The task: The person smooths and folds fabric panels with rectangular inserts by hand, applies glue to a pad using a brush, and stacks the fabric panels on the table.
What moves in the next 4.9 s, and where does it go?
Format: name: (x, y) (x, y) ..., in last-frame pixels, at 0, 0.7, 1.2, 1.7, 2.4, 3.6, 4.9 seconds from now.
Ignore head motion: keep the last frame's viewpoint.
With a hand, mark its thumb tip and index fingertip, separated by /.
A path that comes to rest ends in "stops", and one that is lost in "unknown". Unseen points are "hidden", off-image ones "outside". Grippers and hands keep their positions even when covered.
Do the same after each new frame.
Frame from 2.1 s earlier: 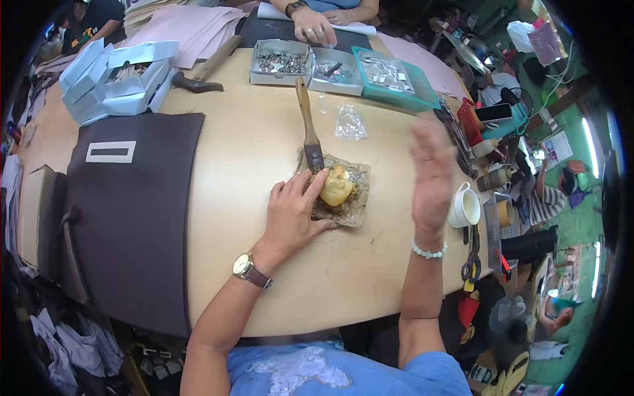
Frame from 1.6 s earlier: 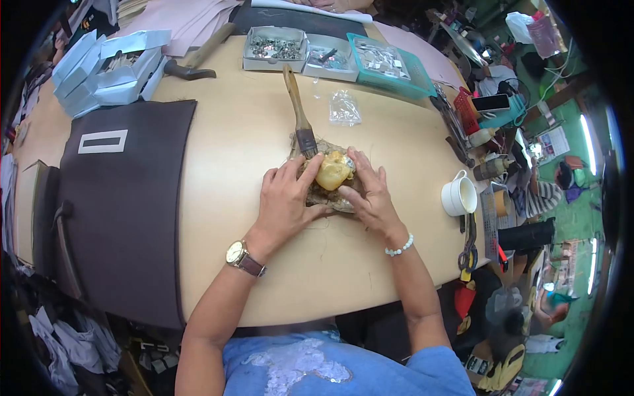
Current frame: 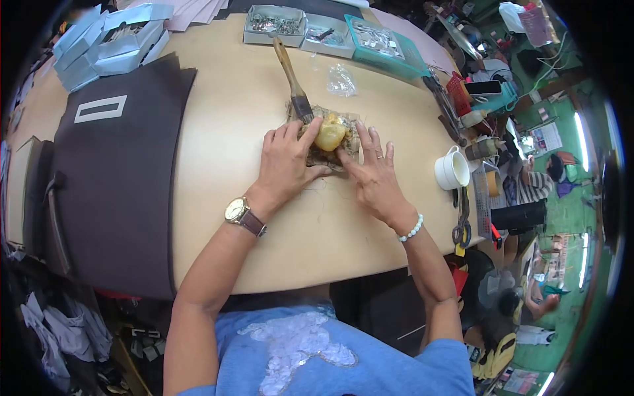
wooden-handled glue brush: (292, 81) (317, 69) (352, 98) (378, 111) (460, 99) (463, 115) (463, 115)
cardboard pad with yellow glue lump: (329, 139) (328, 138) (327, 139) (334, 133) (425, 118) stops
dark brown fabric panel with white rectangular insert: (117, 180) (117, 180) (117, 180) (117, 180) (117, 180) (108, 187) (184, 190)
left hand: (325, 169)/(320, 116) (328, 173)/(302, 106) (326, 172)/(293, 100) (329, 173)/(303, 102) (322, 166)/(298, 107) (116, 170)/(121, 150) (59, 215)/(46, 198)
right hand: (358, 175)/(340, 152) (303, 67)/(317, 42) (326, 119)/(367, 72) (345, 131)/(393, 87) (441, 97)/(482, 109) (161, 121)/(176, 96) (303, 152)/(327, 132)

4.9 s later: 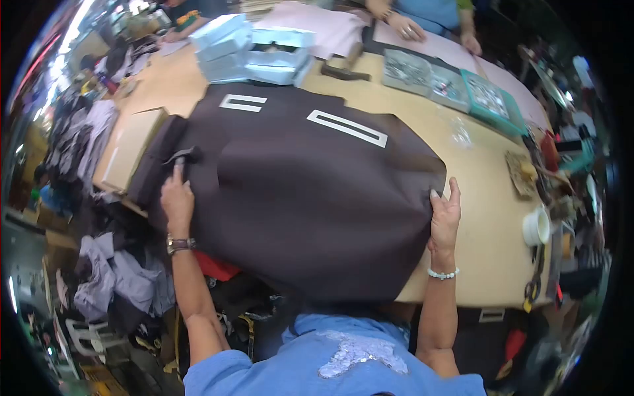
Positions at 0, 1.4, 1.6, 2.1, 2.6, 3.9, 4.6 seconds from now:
dark brown fabric panel with white rectangular insert: (322, 198) (424, 258) (424, 258) (419, 254) (418, 254) (402, 258) (414, 258)
left hand: (186, 181)/(176, 162) (388, 244)/(403, 202) (388, 245)/(403, 200) unknown
right hand: (433, 190)/(450, 177) (551, 220)/(553, 216) (547, 248)/(541, 238) (472, 262)/(465, 235) (469, 261)/(472, 238) (408, 243)/(408, 214) (455, 258)/(456, 231)

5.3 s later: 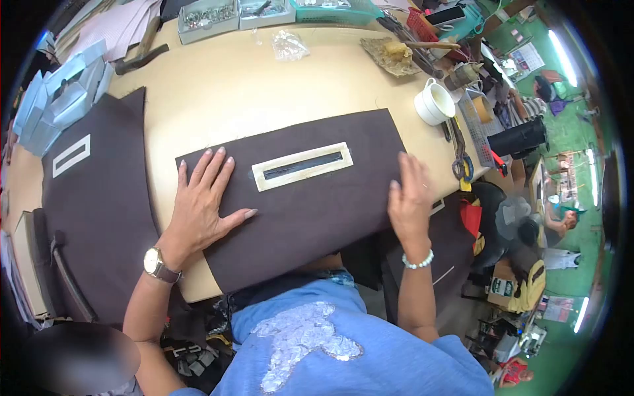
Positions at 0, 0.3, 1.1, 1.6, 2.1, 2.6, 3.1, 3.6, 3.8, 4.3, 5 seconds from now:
dark brown fabric panel with white rectangular insert: (302, 198) (306, 195) (276, 92) outside (299, 158) (293, 139) (285, 124) (285, 121) (292, 115) (320, 130) (361, 165)
left hand: (247, 214)/(228, 159) (229, 217)/(200, 167) outside (84, 57)/(100, 18) (230, 258)/(214, 220) (191, 119)/(191, 97) (188, 91)/(187, 75) (206, 89)/(192, 56) (287, 192)/(282, 141) (263, 253)/(241, 210) (292, 285)/(306, 274)
right hand: (393, 185)/(399, 158) (412, 193)/(431, 170) outside (449, 15)/outside (423, 182)/(429, 149) (387, 83)/(393, 53) (363, 55)/(368, 28) (357, 46)/(370, 21) (316, 159)/(322, 111) (380, 188)/(398, 154) (446, 163)/(469, 159)

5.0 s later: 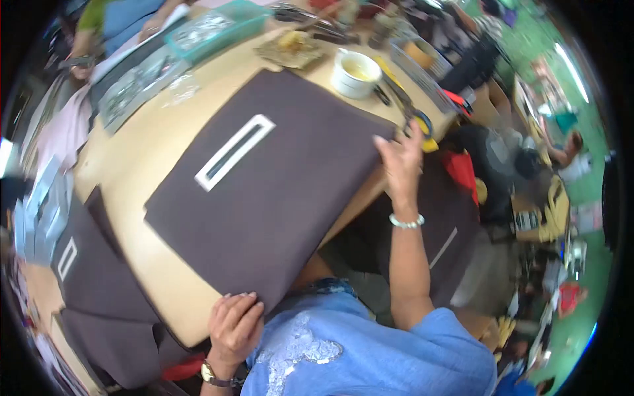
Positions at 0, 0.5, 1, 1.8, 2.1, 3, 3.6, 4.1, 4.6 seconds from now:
dark brown fabric panel with white rectangular insert: (267, 188) (388, 208) (425, 247) (394, 263) stops
dark brown fabric panel with white rectangular insert: (104, 302) (104, 302) (104, 302) (104, 302) (104, 302) (155, 286) (261, 230) (259, 225) (269, 205)
left hand: (255, 316)/(259, 305) (381, 306)/(387, 297) (418, 301)/(424, 280) (238, 283)/(224, 267) (120, 366)/(106, 370) (113, 350)/(98, 350) (129, 291)/(103, 277) (255, 311)/(225, 281) (233, 263)/(195, 215)
right hand: (380, 136)/(411, 117) (462, 210)/(483, 208) (476, 225)/(488, 217) (341, 185)/(370, 152) (164, 329)/(125, 317) (138, 222)/(138, 187) (361, 161)/(352, 126) (321, 120)/(330, 79) (361, 112)/(369, 74)

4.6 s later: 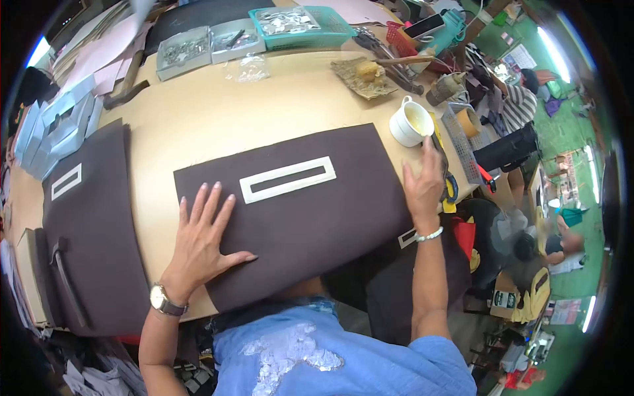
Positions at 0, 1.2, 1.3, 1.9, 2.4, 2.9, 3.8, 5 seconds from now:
dark brown fabric panel with white rectangular insert: (295, 213) (279, 222) (279, 223) (276, 225) (268, 226) (271, 226) (277, 228) (225, 72)
left hand: (249, 257)/(230, 197) (230, 245)/(215, 189) unknown
right hand: (411, 161)/(432, 133) (365, 177)/(341, 163) (342, 194)/(315, 173) (331, 200)/(324, 173) unknown

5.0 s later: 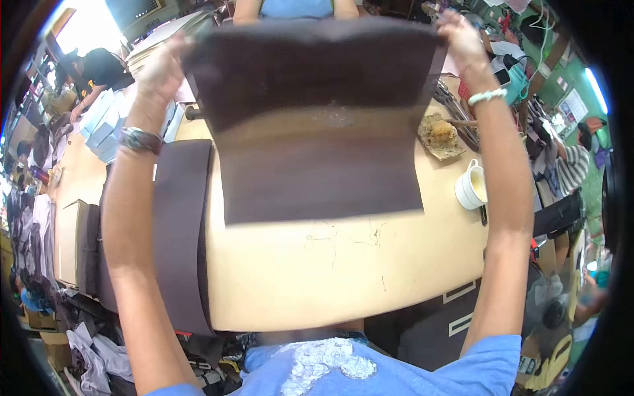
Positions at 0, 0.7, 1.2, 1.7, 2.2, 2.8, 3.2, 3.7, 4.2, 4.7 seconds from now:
dark brown fabric panel with white rectangular insert: (319, 119) (328, 177) (341, 245) (340, 212) (336, 200) (336, 205) (345, 214) (348, 213) (359, 249) (373, 247)
left hand: (186, 41)/(188, 31) (229, 241)/(229, 214) (260, 253)/(258, 229) (253, 185)/(255, 166) (249, 157)/(250, 145) (270, 188)/(264, 153) (320, 309)/(319, 269) (261, 289)/(267, 272) (304, 351)/(316, 338) (280, 212)/(272, 201)
right hand: (441, 29)/(441, 13) (458, 213)/(466, 180) (436, 216)/(452, 185) (421, 159)/(437, 129) (410, 133)/(422, 106) (400, 146)/(418, 115) (326, 299)/(342, 261) (438, 247)/(467, 230) (470, 244)/(498, 236) (445, 267)/(480, 260)

